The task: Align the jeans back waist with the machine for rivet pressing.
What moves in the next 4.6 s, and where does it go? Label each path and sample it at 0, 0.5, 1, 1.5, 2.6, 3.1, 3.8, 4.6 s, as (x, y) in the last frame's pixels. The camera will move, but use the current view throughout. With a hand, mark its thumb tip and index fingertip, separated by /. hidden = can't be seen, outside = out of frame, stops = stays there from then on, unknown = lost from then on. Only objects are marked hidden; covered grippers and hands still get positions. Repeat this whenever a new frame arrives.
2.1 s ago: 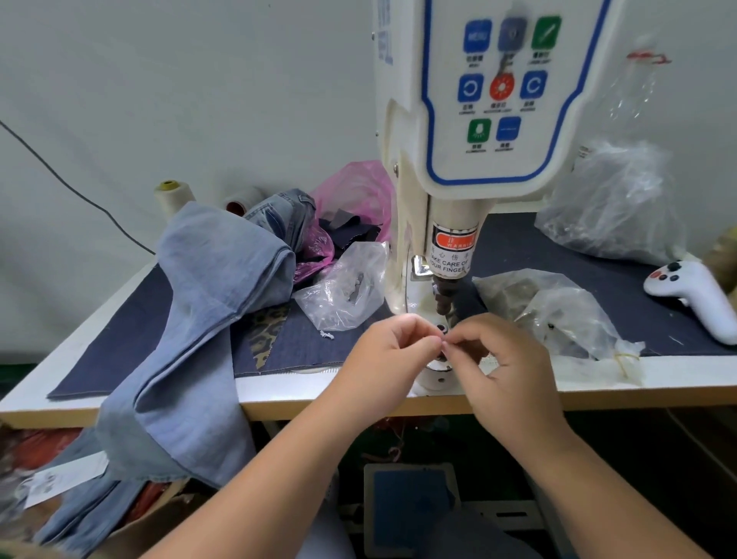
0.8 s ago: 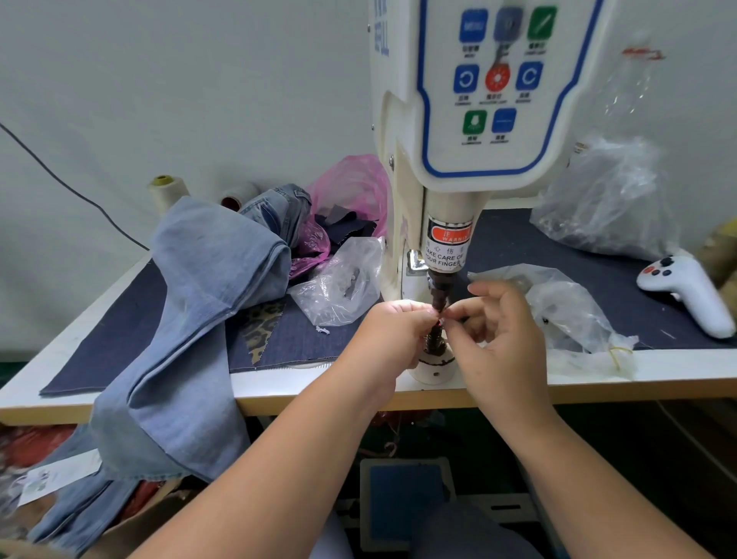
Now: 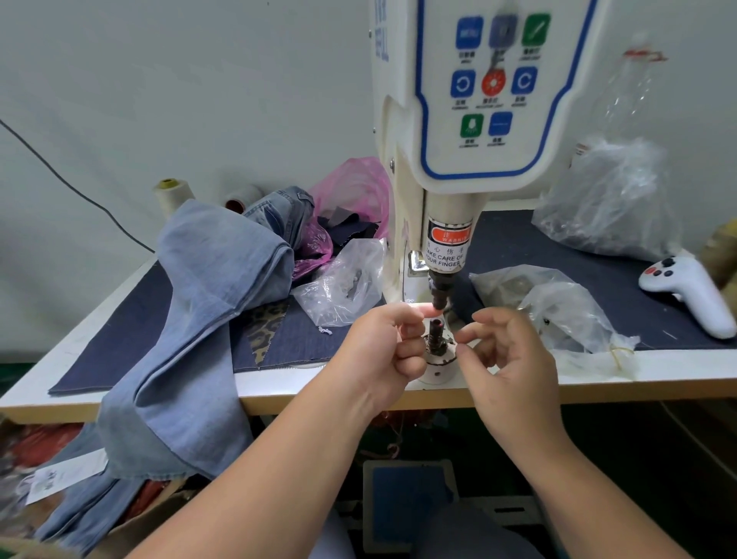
light blue jeans: (200, 325) (200, 325) (196, 288) (218, 327) (329, 421) (351, 440) (298, 439) (291, 475)
left hand: (421, 327)/(437, 317) (419, 329)/(435, 316) (290, 247)/(277, 229) (231, 261)/(209, 254) (299, 397)/(353, 353) (286, 421)/(306, 380) (244, 370)/(187, 389) (254, 376)/(305, 362)
right hand: (452, 344)/(464, 323) (452, 347)/(466, 330) (404, 367)/(403, 366) (364, 376)/(356, 378) (362, 291)/(335, 265) (436, 318)/(415, 278) (375, 379)/(374, 321) (367, 455)/(440, 345)

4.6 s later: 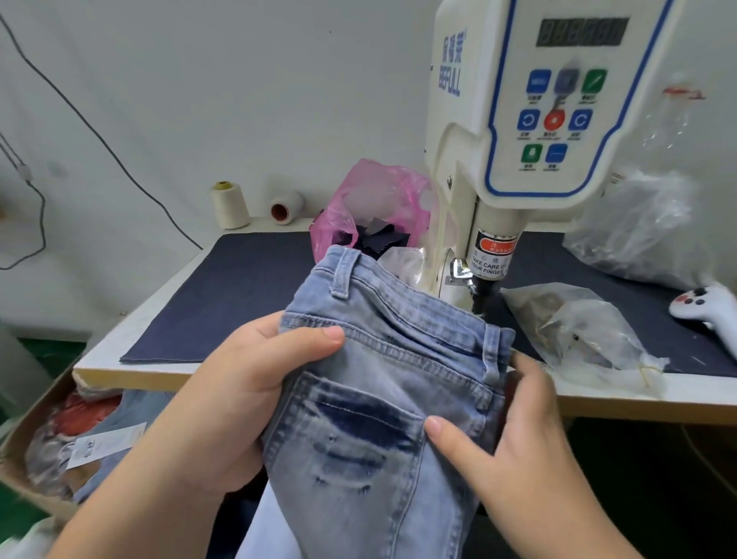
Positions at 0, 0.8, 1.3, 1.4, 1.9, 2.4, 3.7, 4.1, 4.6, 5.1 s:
light blue jeans: (374, 421) (431, 452) (419, 465) (405, 460) (412, 465) (417, 454) (452, 438) (452, 421) (464, 419) (461, 422)
left hand: (340, 343)/(375, 339) (450, 382)/(452, 366) (451, 401)/(452, 401) (434, 364)/(457, 396) (465, 422)/(471, 384) (433, 353)/(428, 347) (466, 328)/(480, 346) (462, 306)/(476, 318) (459, 331)/(471, 324) (463, 335)/(471, 323)
right hand: (418, 428)/(483, 342) (465, 397)/(483, 306) (463, 385)/(454, 367) (468, 385)/(454, 378) (494, 366)/(460, 364) (459, 466)/(427, 418) (496, 354)/(488, 348) (499, 316)/(496, 321) (499, 310)/(498, 315) (494, 344)/(496, 317)

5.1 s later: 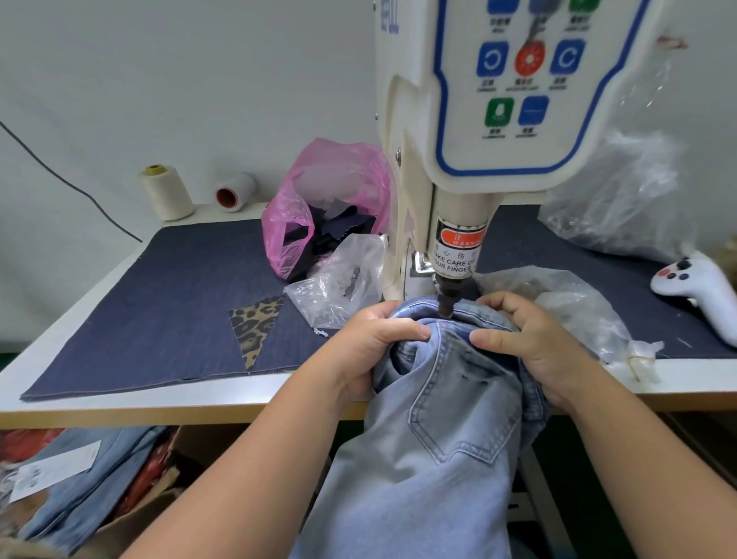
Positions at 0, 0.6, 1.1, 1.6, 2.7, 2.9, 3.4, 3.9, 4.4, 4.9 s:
right hand: (466, 346)/(468, 311) (476, 338)/(471, 314) (473, 341)/(474, 313) (478, 332)/(474, 311) (482, 322)/(473, 310) stops

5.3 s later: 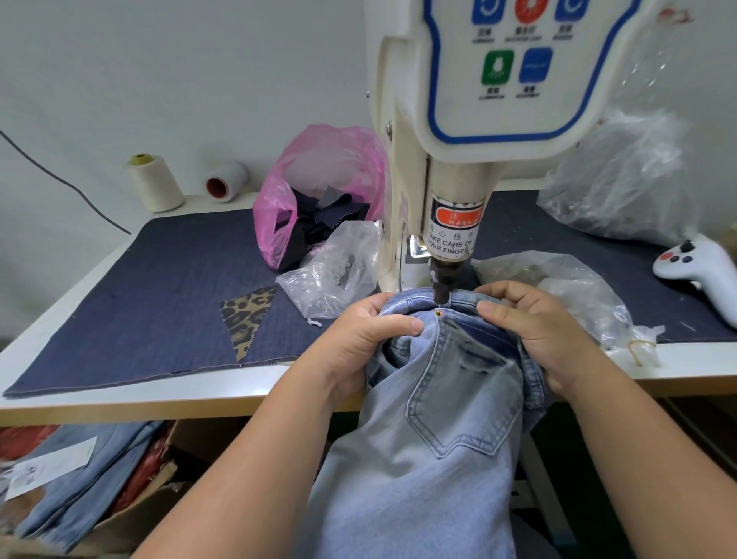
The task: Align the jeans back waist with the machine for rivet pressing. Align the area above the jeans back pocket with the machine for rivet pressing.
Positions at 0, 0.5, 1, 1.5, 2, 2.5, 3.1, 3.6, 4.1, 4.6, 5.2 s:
light blue jeans: (428, 429) (427, 429) (420, 448) (385, 489) (353, 497) (275, 502) (288, 500) (242, 462) (142, 320) (235, 321) (225, 309)
brass rivet cap: (439, 312) (439, 312) (426, 340) (396, 358) (345, 388) (269, 423) (173, 398) hidden hidden hidden hidden
left hand: (423, 333)/(430, 308) (424, 333)/(431, 306) (421, 348)/(438, 327) (371, 382)/(405, 331) (364, 374)/(394, 315) (281, 374)/(323, 329) (181, 377)/(225, 314) (175, 374)/(177, 338) (90, 96)/(49, 68) (245, 243)/(219, 244) (253, 359)/(201, 268)
right hand: (477, 308)/(468, 298) (475, 307)/(466, 297) (478, 325)/(477, 300) (437, 347)/(433, 308) (415, 478)/(390, 449) (327, 524)/(334, 486) (306, 435)/(314, 427) (317, 378)/(321, 325) (321, 448)/(329, 414) (299, 477)/(298, 473) (219, 413)/(230, 395)

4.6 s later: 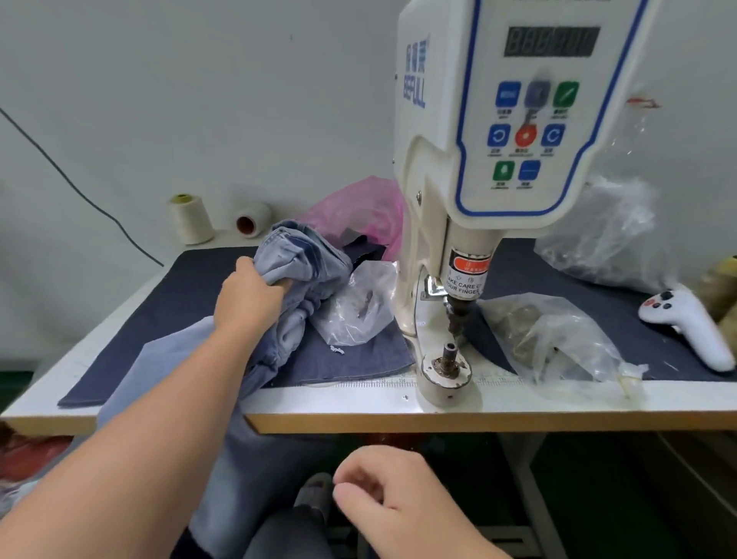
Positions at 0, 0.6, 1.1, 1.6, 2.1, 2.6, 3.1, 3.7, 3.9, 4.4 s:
light blue jeans: (265, 346) (262, 334) (247, 351) (247, 323) stops
small clear bag of silver rivet parts: (358, 304) (358, 304) (358, 304) (358, 304) (358, 304) (358, 304) (358, 304) (358, 304) (358, 304) (393, 295)
left hand: (280, 277)/(257, 277) (287, 380)/(241, 297) (263, 270)/(241, 244) (358, 296)/(354, 294) (363, 306)/(367, 311) (361, 305)/(358, 312) (363, 304)/(358, 316) (366, 315)/(367, 316) (366, 311)/(365, 315) (352, 315)/(366, 301)
right hand: (334, 482)/(330, 480) (261, 425)/(267, 410) (380, 428)/(373, 418) (577, 345)/(562, 346) (553, 361)/(538, 367) (562, 358)/(543, 363) (548, 359)/(539, 365) (551, 355)/(546, 362) (557, 350)/(553, 364) (545, 344)/(544, 348)

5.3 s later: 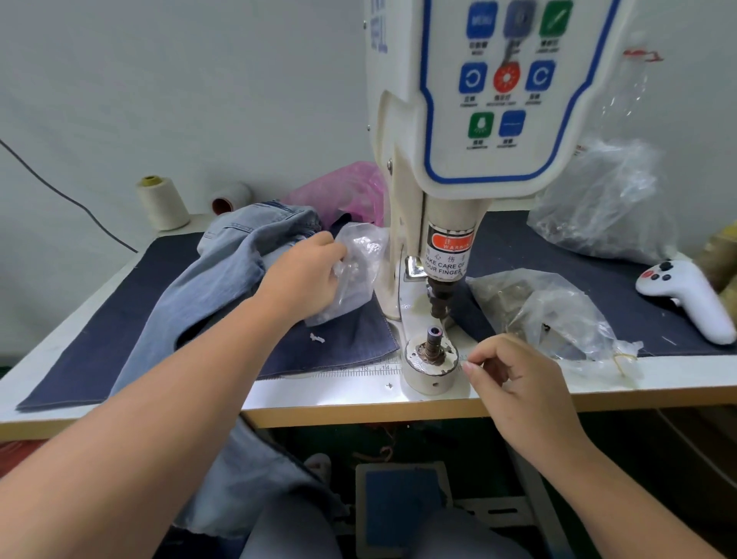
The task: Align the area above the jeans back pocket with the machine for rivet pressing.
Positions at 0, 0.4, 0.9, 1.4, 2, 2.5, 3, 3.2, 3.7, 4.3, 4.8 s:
small clear bag of silver rivet parts: (351, 271) (347, 280) (352, 285) (355, 290) stops
brass rivet cap: (463, 363) (464, 368) (468, 370) (463, 371) (450, 335) (437, 325) (436, 323) (435, 321) (436, 318) hidden hidden
small silver rivet tack: hidden hidden hidden hidden (346, 281) (346, 280) hidden hidden hidden (419, 320) (429, 316)
left hand: (328, 263)/(327, 269) (318, 287)/(322, 271) (345, 287)/(343, 284) (347, 289)/(336, 289) (347, 281)/(336, 281) (341, 281)/(332, 281) (334, 274)/(333, 277) (335, 273)/(337, 274) (357, 281)/(361, 277) (418, 316)/(410, 302) (425, 315)/(431, 312)
right hand: (466, 367)/(467, 374) (467, 372)/(468, 380) (468, 376)/(468, 383) (466, 376)/(466, 381) (446, 336)/(452, 336) (431, 327)/(439, 323) (426, 326)/(435, 317) (426, 327)/(437, 319) (432, 330)/(452, 309) (446, 332)/(458, 313) (463, 345)/(475, 330)

